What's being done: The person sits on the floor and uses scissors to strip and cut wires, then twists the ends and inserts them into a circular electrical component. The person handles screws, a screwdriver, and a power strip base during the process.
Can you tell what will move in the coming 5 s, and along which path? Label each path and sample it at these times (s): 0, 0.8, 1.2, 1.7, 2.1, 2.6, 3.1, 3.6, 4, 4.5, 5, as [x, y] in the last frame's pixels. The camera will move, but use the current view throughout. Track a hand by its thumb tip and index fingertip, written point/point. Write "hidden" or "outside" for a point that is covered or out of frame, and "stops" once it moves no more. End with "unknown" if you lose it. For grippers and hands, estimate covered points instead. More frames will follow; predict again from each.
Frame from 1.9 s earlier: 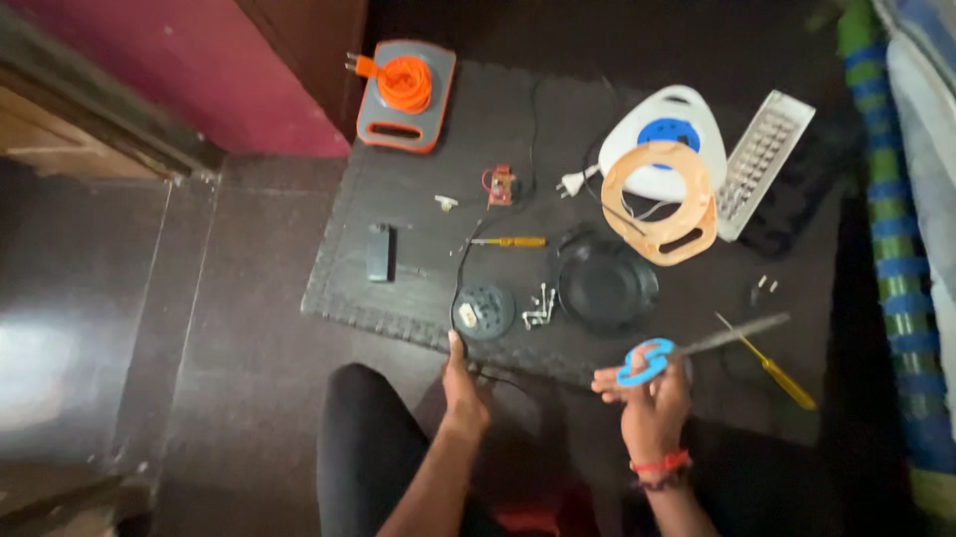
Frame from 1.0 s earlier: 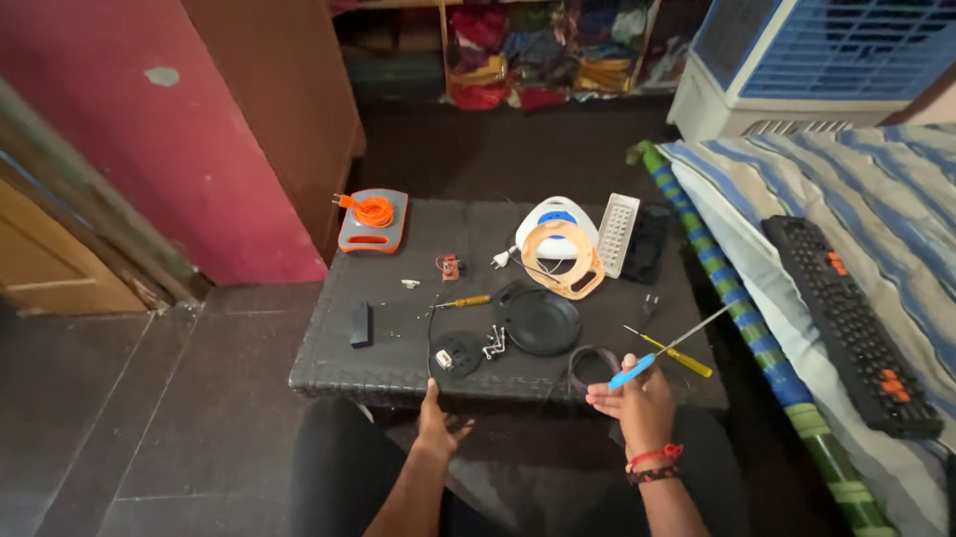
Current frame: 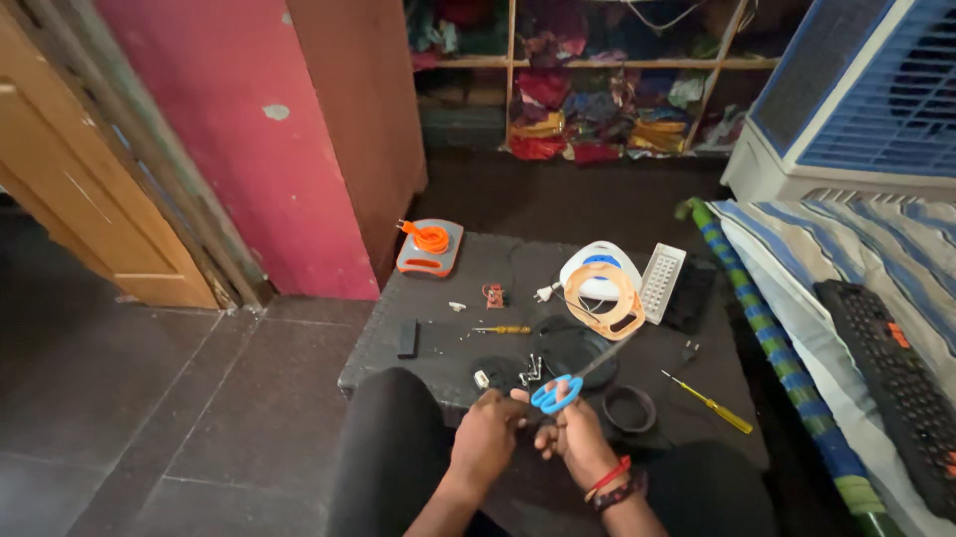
blue-handled scissors: [583, 374] [651, 341] [744, 279] [591, 316] [600, 324] [650, 346] [684, 331] [640, 361] [570, 389] [615, 389] [596, 379]
black power cord: [526, 410] [552, 394] [601, 298] [559, 372] [565, 392] [585, 419] [585, 428] [578, 417] [616, 422] [632, 426] [637, 417]
left hand: [512, 421]/[522, 416] [454, 302]/[477, 300] [457, 317]/[472, 313] [544, 383]/[539, 379] [552, 394]/[561, 394] [503, 300]/[523, 305] [496, 352]/[501, 340] [506, 375]/[516, 385] [508, 379]/[516, 383] [540, 386]/[543, 387] [562, 410]/[558, 397]
right hand: [565, 379]/[543, 392] [637, 364]/[623, 378] [735, 272]/[732, 286] [580, 336]/[576, 321] [612, 323]/[595, 335] [670, 370]/[653, 370] [683, 355]/[700, 345] [618, 382]/[609, 382] [543, 417]/[546, 416] [566, 397]/[577, 401] [568, 397]/[579, 396]

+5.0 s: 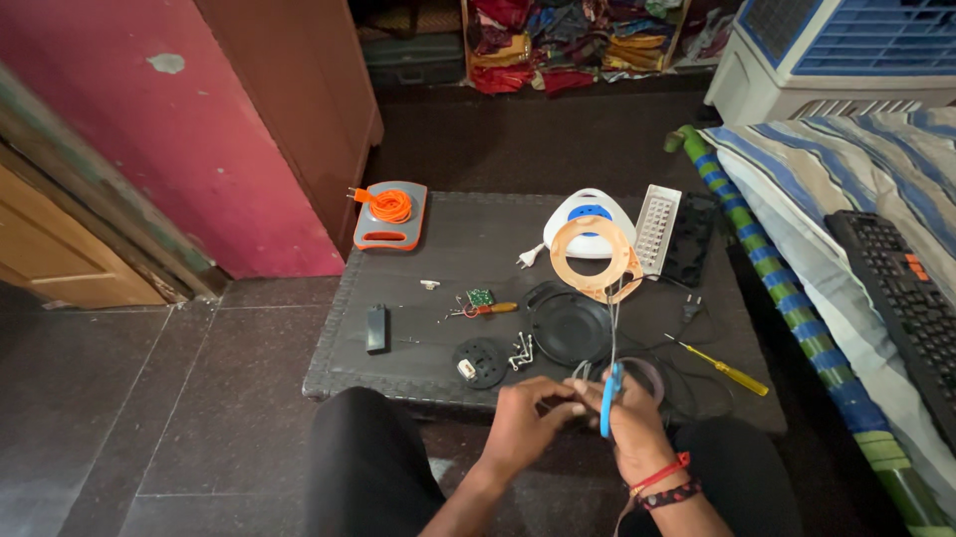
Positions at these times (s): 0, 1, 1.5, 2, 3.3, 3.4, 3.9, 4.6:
blue-handled scissors: [614, 358] [644, 349] [638, 367] [565, 388] [647, 354] [641, 361] [618, 347] [618, 356]
black power cord: [669, 406] [602, 421] [599, 394] [666, 398] [671, 400] [672, 403] [673, 404] [680, 406]
left hand: [579, 406]/[572, 390] [544, 370]/[558, 366] [520, 355]/[519, 337] [543, 367]/[534, 318] [525, 349]/[535, 338] [533, 353]/[547, 346] [559, 380]/[567, 366] [571, 380]/[568, 375]
right hand: [583, 383]/[594, 378] [608, 367]/[624, 361] [682, 387]/[610, 441] [621, 381]/[583, 467] [639, 352]/[593, 378] [592, 366]/[570, 384] [582, 376]/[594, 370] [584, 370]/[609, 368]

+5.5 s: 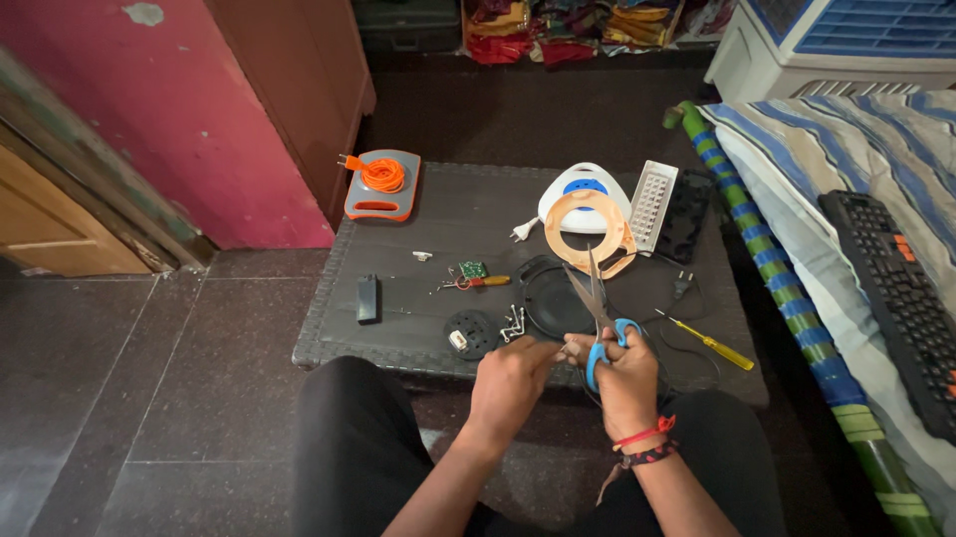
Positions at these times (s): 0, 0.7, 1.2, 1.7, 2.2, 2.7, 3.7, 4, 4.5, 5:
blue-handled scissors: [602, 321] [615, 318] [614, 315] [561, 390] [562, 373] [559, 373] [593, 342] [629, 336] [646, 329] [655, 330]
black power cord: [666, 379] [668, 377] [662, 374] [609, 388] [654, 385] [653, 386] [655, 383] [661, 382] [593, 399] [591, 398]
left hand: [557, 357]/[558, 348] [547, 343]/[550, 344] [534, 336]/[540, 337] [503, 318]/[509, 320] [516, 328]/[520, 329] [518, 331]/[523, 329] [526, 332]/[529, 333] [533, 336]/[534, 335] [552, 354]/[553, 349] [540, 341]/[548, 348]
right hand: [579, 345]/[602, 336] [587, 338]/[602, 336] [588, 332]/[597, 334] [551, 414]/[592, 447] [553, 396]/[589, 435] [555, 397]/[590, 437] [571, 364]/[579, 405] [565, 357]/[575, 371] [576, 351]/[603, 353] [581, 347]/[608, 342]

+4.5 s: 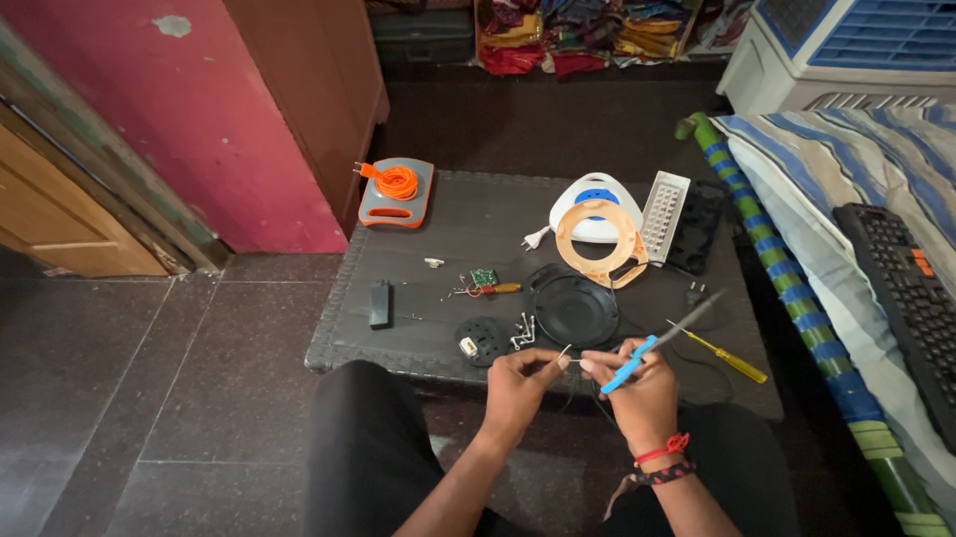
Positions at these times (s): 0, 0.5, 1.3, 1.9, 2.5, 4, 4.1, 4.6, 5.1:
blue-handled scissors: [659, 340] [667, 341] [654, 339] [562, 413] [567, 391] stops
black power cord: [605, 410] [603, 409] [671, 394] [646, 408] [656, 403] [660, 406] stops
left hand: [564, 364]/[565, 359] [552, 351]/[560, 357] [546, 346]/[553, 349] [510, 335]/[514, 337] [539, 346]/[539, 346] [548, 353]/[546, 353] [547, 354]/[547, 353] [541, 354]/[538, 350] [538, 350]/[537, 347]
right hand: [588, 361]/[615, 364] [593, 357]/[620, 353] [588, 362]/[602, 365] [554, 450]/[615, 476] [557, 412]/[589, 455] [557, 415]/[607, 453] [555, 418]/[603, 449] [549, 425]/[605, 448] [555, 427]/[599, 456]

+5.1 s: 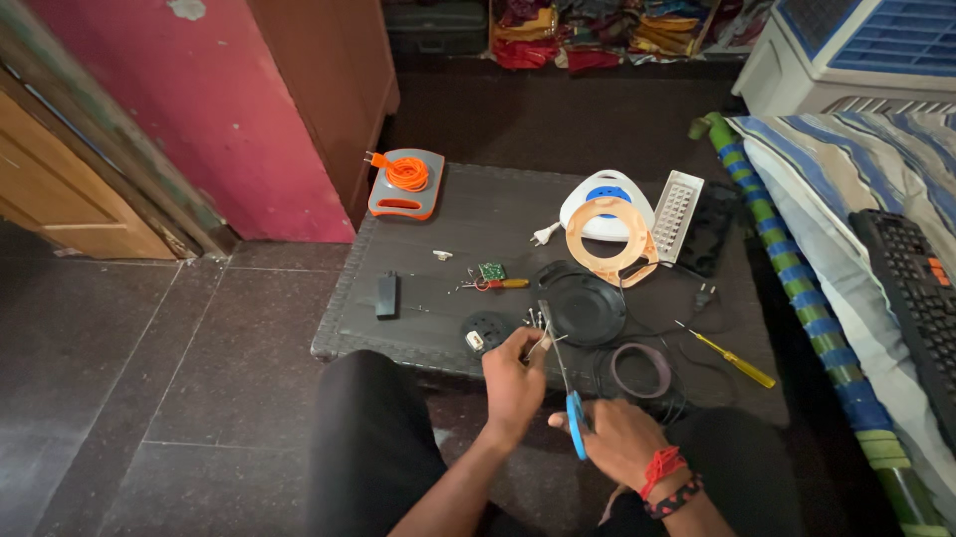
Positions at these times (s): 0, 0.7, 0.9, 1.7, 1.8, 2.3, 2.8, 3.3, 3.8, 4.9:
blue-handled scissors: [566, 380] [654, 328] [646, 323] [632, 326] [633, 325] [640, 319] [544, 312] [570, 303] [589, 314] [581, 372]
black power cord: [666, 403] [677, 391] [678, 392] [684, 390] [686, 389] [606, 404] [664, 387] [670, 386] [675, 392] [672, 383]
left hand: [544, 342]/[543, 338] [566, 351]/[565, 344] [568, 351]/[566, 343] [570, 344]/[567, 351] [571, 342]/[569, 352] [552, 336]/[553, 341] [513, 327]/[515, 329] [509, 330]/[512, 335] [547, 342]/[549, 347] [526, 322]/[524, 316]
right hand: [557, 419]/[601, 449] [585, 348]/[611, 337] [585, 349]/[612, 338] [585, 336]/[620, 326] [586, 337]/[614, 326] [598, 329]/[627, 325] [561, 346]/[578, 322] [550, 326]/[564, 316] [569, 343]/[596, 335] [583, 399]/[631, 435]

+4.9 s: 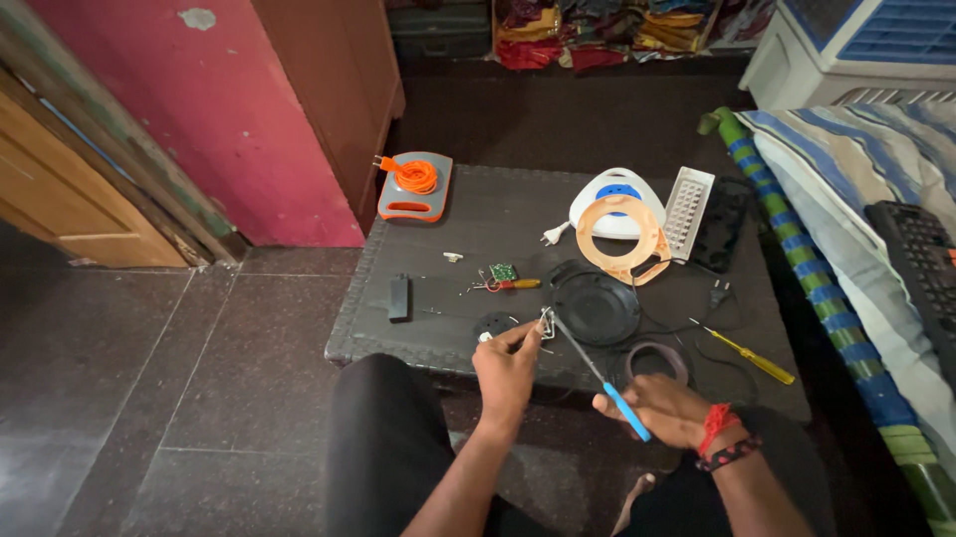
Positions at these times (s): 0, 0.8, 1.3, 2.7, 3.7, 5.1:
blue-handled scissors: [596, 373] [581, 371] [579, 369] [572, 375] [586, 379] [634, 315]
left hand: [540, 324]/[538, 318] [542, 333]/[540, 326] [543, 332]/[542, 326] [526, 339]/[531, 343] [543, 337]/[540, 333] [579, 344]/[573, 343]
right hand: [599, 401]/[648, 437] [574, 403]/[632, 417] [573, 402]/[632, 422] [568, 412]/[629, 421] [595, 390]/[616, 432] [601, 331]/[615, 323]

